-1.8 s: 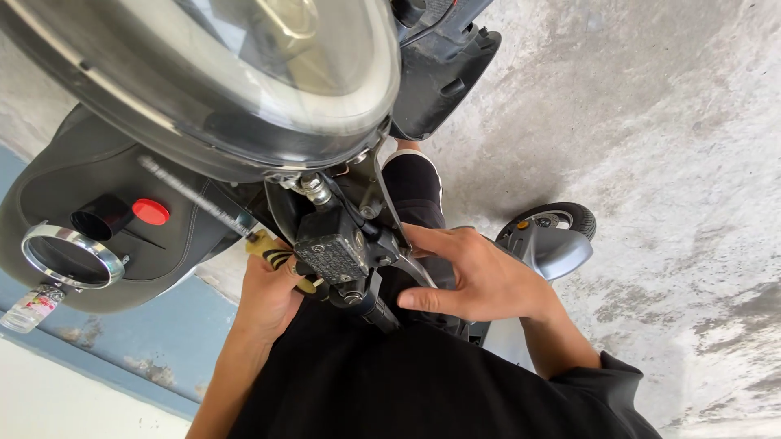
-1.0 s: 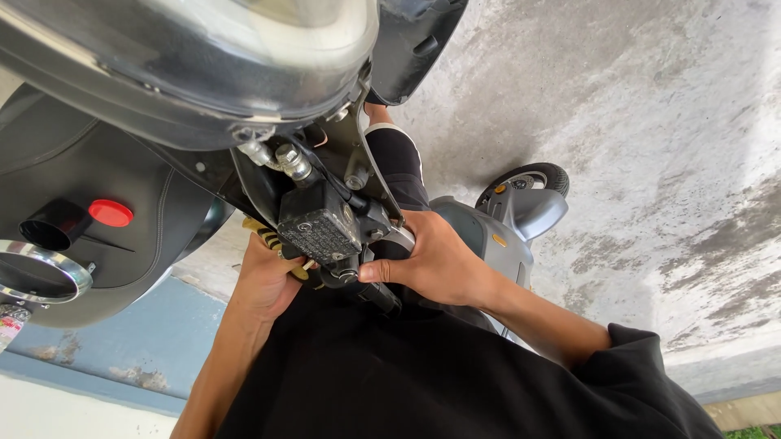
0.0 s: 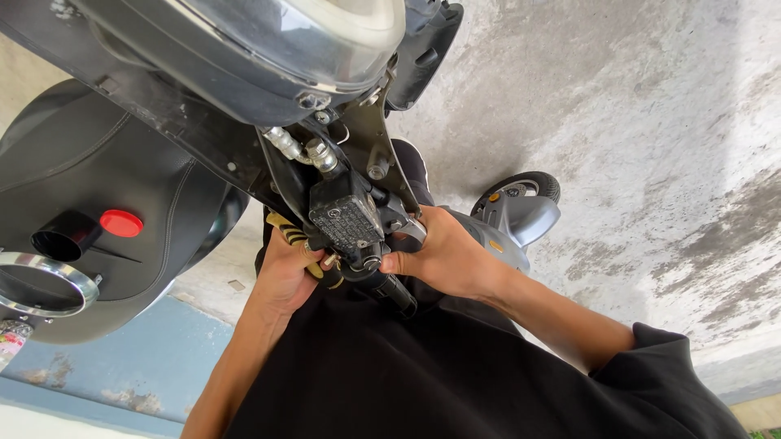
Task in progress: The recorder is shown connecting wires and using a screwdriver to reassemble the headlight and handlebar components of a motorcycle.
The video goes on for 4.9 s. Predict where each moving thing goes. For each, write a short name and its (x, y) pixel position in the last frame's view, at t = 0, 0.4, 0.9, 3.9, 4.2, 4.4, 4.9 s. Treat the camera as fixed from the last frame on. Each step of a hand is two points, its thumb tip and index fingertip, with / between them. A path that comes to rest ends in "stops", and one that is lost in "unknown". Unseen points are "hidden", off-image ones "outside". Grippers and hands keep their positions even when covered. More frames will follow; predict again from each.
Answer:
yellow and black screwdriver: (288, 229) (280, 223) (198, 278) hidden hidden (151, 203) (178, 276)
left hand: (325, 246)/(327, 217) (308, 230)/(326, 221) (198, 270)/(269, 261) unknown
right hand: (377, 270)/(381, 237) (376, 269)/(394, 224) (345, 311)/(396, 286) (311, 235)/(310, 227) (278, 252)/(277, 246) (282, 266)/(281, 261) (290, 315)/(295, 278)

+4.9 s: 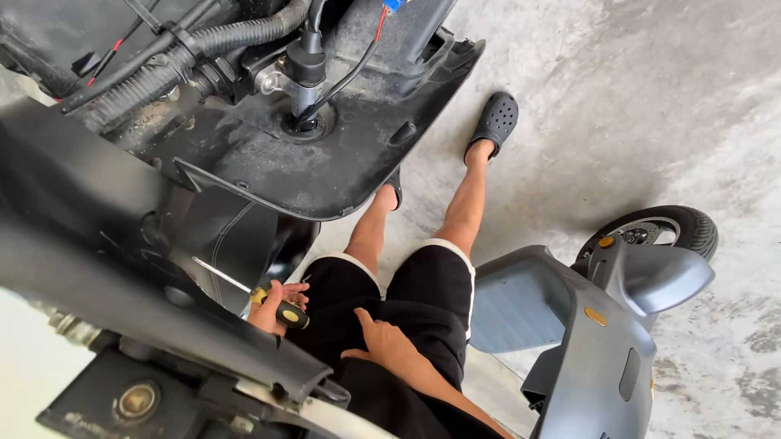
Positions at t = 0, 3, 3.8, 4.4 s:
yellow and black screwdriver: (262, 298) (234, 427) outside outside
left hand: (273, 283)/(304, 288) (101, 428)/(131, 407) outside outside
right hand: (344, 355)/(353, 319) outside/(393, 323) outside/(358, 421) outside/(357, 428)

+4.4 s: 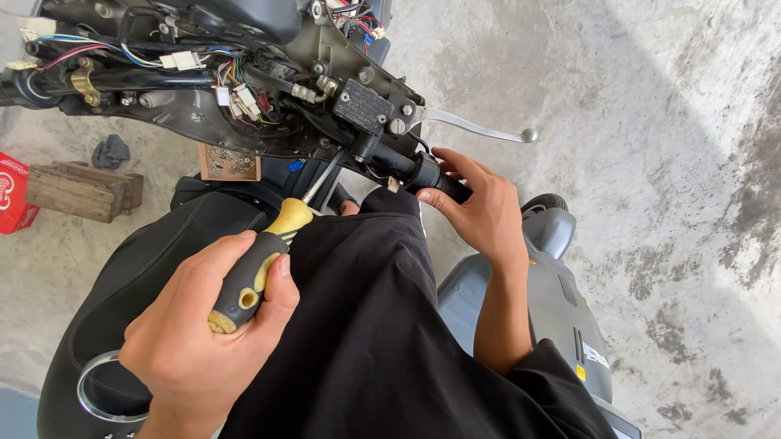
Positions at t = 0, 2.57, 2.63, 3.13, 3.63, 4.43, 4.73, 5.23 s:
yellow and black screwdriver: (286, 224) (323, 135) (326, 138) hidden hidden hidden hidden (300, 245)
left hand: (280, 254)/(242, 233) (264, 149)/(312, 125) (281, 160)/(314, 134) (359, 236)/(378, 216) (348, 216)/(337, 165) (251, 242)/(250, 234) (276, 166)/(256, 189) (285, 189)/(264, 186)
right hand: (414, 199)/(437, 150) (366, 156)/(370, 132) (366, 157)/(369, 135) (371, 160)/(367, 139) (357, 172)/(364, 150) (339, 163)/(352, 156) (345, 155)/(360, 134) (374, 145)/(356, 143)

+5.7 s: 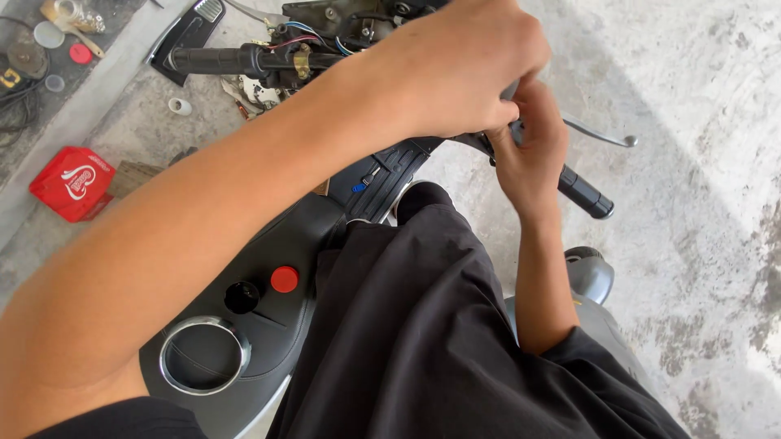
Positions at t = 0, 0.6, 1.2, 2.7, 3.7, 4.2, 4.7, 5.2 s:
yellow and black screwdriver: (510, 98) (276, 105) (292, 97) (293, 53) (300, 60) (305, 53) (304, 44) (292, 68)
left hand: (497, 104)/(499, 82) (259, 119)/(239, 113) (280, 117)/(259, 105) (283, 83)/(257, 63) (286, 86)/(274, 67) (263, 81)/(273, 52) (261, 78)/(282, 30) (266, 100)/(265, 64)
right hand: (477, 117)/(492, 102) (332, 107)/(313, 107) (326, 109)/(314, 114) (331, 105)/(314, 118) stops

